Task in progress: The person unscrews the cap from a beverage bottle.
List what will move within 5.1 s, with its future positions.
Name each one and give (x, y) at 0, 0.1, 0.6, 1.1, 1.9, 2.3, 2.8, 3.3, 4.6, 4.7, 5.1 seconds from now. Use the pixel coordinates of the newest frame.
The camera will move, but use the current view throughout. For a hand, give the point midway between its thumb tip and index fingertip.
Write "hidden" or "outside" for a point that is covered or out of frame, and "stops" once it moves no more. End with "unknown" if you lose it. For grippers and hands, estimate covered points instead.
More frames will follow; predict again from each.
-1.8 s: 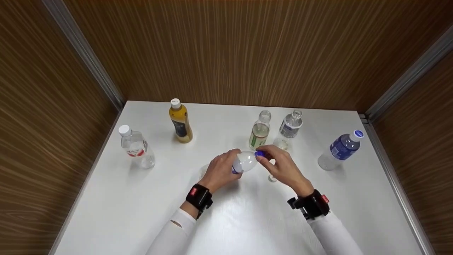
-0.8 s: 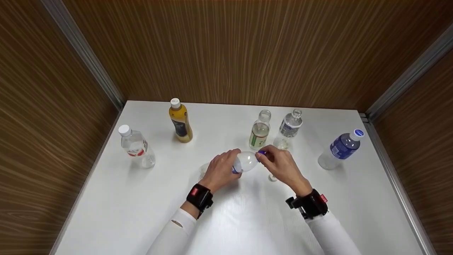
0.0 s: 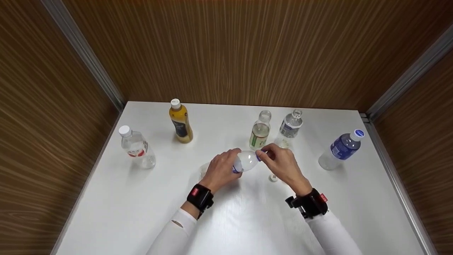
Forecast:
slim clear bottle with blue label: (232, 164) (232, 164) (231, 164) (231, 165) (229, 163) (228, 162) (225, 160) (223, 160) (229, 129) (229, 129) (232, 127)
blue bottle cap: (260, 155) (260, 154) (260, 152) (259, 154) (261, 153) (264, 160) (262, 173) (262, 175) stops
left hand: (245, 160) (244, 160) (244, 160) (244, 160) (241, 160) (239, 157) (236, 156) (233, 155) (233, 122) (233, 121) (238, 124)
right hand: (263, 150) (262, 151) (261, 152) (261, 149) (262, 154) (265, 160) (265, 172) (265, 174) (263, 162) stops

